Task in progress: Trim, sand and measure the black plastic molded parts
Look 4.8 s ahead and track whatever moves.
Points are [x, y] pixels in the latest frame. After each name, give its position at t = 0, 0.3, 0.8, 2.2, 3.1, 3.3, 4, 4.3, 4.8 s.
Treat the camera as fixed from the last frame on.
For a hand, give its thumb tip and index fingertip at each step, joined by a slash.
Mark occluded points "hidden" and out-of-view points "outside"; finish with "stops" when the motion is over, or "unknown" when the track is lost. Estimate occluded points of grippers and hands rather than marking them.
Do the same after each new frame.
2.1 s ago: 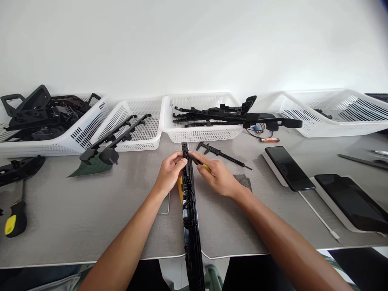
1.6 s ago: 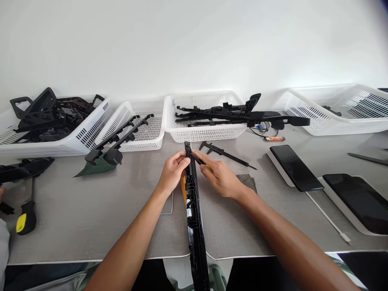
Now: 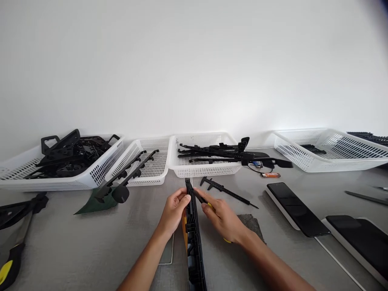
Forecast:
long black plastic molded part: [193, 249] [193, 241] [191, 230] [193, 224] [194, 226] [193, 227] [191, 226] [190, 225] [195, 228]
yellow and black utility knife: [212, 210] [214, 208] [213, 206] [218, 196] [217, 198] [217, 199] [211, 208] [213, 210] [218, 201]
left hand: [192, 193]/[196, 190] [193, 194]/[197, 191] [189, 192]/[193, 187] [189, 194]/[189, 190] [188, 194]/[190, 190] [190, 194]/[191, 189] [186, 191]/[188, 188] [186, 190]/[187, 188] [194, 197]/[195, 192]
right hand: [203, 203]/[193, 188] [204, 201]/[195, 185] [203, 200]/[196, 195] [204, 199]/[200, 201] [203, 199]/[199, 199] [203, 202]/[199, 203] [196, 221]/[200, 222] [195, 214]/[204, 219] [202, 198]/[211, 208]

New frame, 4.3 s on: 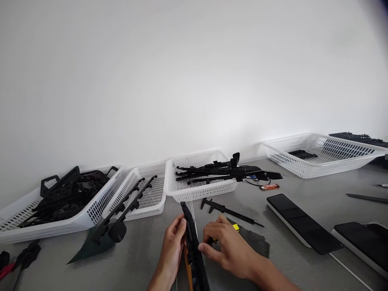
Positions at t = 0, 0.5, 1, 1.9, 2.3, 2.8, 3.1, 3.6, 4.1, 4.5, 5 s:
long black plastic molded part: [195, 260] [201, 263] [203, 267] [195, 260] [197, 255] [196, 255] [196, 256] [198, 251] stops
yellow and black utility knife: [217, 238] [220, 226] [221, 220] [218, 232] [218, 229] [218, 229] [217, 229] [219, 225] [219, 225] [219, 227] [216, 230]
left hand: [186, 218]/[189, 215] [195, 225]/[197, 218] [198, 226]/[200, 219] [189, 220]/[192, 217] [191, 220]/[193, 211] [190, 219]/[191, 210] [190, 219]/[191, 211] [188, 222]/[188, 210] [190, 220]/[189, 207] [190, 219]/[191, 208] [191, 221]/[199, 218]
right hand: [198, 245]/[209, 251] [203, 225]/[215, 235] [206, 221]/[213, 227] [199, 237]/[209, 244] [200, 235]/[208, 240] [201, 238]/[211, 241] [201, 241]/[212, 243] [201, 231]/[210, 236] [202, 229]/[211, 235] [201, 230]/[210, 237] [200, 235]/[206, 240]

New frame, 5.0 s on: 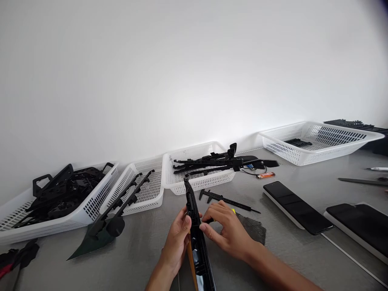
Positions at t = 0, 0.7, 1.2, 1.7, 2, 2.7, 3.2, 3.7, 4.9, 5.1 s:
long black plastic molded part: [196, 237] [197, 237] [196, 236] [197, 237] [208, 232] [205, 213] [203, 212] [203, 214] stops
yellow and black utility knife: [215, 218] [216, 217] [214, 219] [217, 217] [226, 212] [230, 221] [232, 223] [234, 220] [232, 224] [232, 226]
left hand: [190, 212]/[198, 209] [192, 218]/[199, 207] [188, 216]/[197, 210] [181, 211]/[189, 202] [180, 211]/[184, 201] [196, 220]/[186, 208] [195, 220]/[186, 209] [198, 222]/[187, 211] [201, 225]/[189, 213] [200, 225]/[189, 213]
right hand: [199, 224]/[205, 228] [200, 219]/[205, 225] [199, 227]/[206, 231] [201, 215]/[208, 224] [218, 194]/[219, 208] [209, 216]/[206, 220] [209, 217]/[205, 221] [212, 213]/[209, 217] [212, 222]/[210, 227] [210, 218]/[209, 223]

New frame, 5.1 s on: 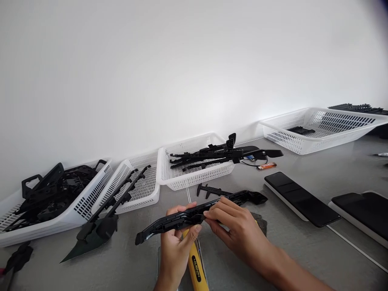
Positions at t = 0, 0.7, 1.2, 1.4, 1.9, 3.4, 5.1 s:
long black plastic molded part: [199, 213] [195, 215] [191, 220] [192, 220] [193, 222] [195, 222] [176, 243]
yellow and black utility knife: [230, 225] [232, 232] [232, 257] [234, 256] [234, 258] [242, 240] [238, 253]
left hand: [196, 224]/[185, 211] [195, 222]/[183, 215] [195, 226]/[186, 218] [196, 227]/[188, 220] [197, 229]/[189, 223] [199, 230]/[191, 225] [156, 203]/[165, 200]
right hand: [207, 216]/[206, 222] [209, 212]/[207, 217] [209, 228]/[197, 224] [208, 228]/[198, 223] [210, 224]/[201, 221] [215, 206]/[213, 201] [213, 247]/[207, 247]

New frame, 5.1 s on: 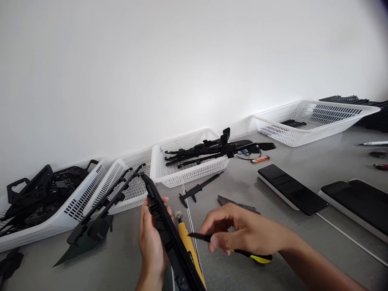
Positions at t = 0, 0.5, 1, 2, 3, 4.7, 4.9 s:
long black plastic molded part: [171, 241] [180, 233] [190, 221] [193, 212] [193, 213] hidden [194, 217]
yellow and black utility knife: [232, 247] [214, 253] [222, 217] [220, 219] [218, 223] [223, 207] [222, 209]
left hand: [149, 202]/[159, 198] [173, 208]/[171, 200] [180, 209]/[187, 198] [186, 211]/[181, 195] [189, 210]/[183, 197] unknown
right hand: [207, 243]/[201, 243] [199, 266]/[193, 268] [201, 222]/[201, 225] [197, 212]/[209, 222] [201, 216]/[208, 224] [203, 206]/[205, 213] [202, 206]/[207, 214]

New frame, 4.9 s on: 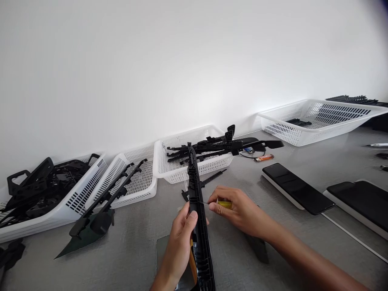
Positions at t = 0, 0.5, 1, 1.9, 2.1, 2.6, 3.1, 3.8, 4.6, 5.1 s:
long black plastic molded part: [198, 213] [202, 213] [196, 210] [193, 207] [193, 206] [192, 207] [192, 206] [194, 207] [200, 209] [200, 206]
yellow and black utility knife: [227, 205] [230, 206] [226, 215] [226, 224] [225, 222] [228, 226] [230, 218] [224, 223] [223, 217] [227, 217]
left hand: [196, 209]/[202, 206] [196, 209]/[197, 200] [191, 206]/[188, 197] [190, 203]/[189, 195] [190, 203]/[188, 195] [188, 203]/[185, 196] [184, 203]/[190, 195] [191, 205]/[187, 194] [197, 208]/[196, 197] [193, 204]/[192, 196]
right hand: [206, 202]/[211, 211] [207, 203]/[225, 213] [205, 219]/[223, 224] [207, 237]/[219, 235] [207, 235]/[221, 234] [212, 243]/[226, 237] [205, 220]/[219, 225] [211, 235]/[211, 228] [203, 234]/[201, 233] [205, 234]/[204, 231]

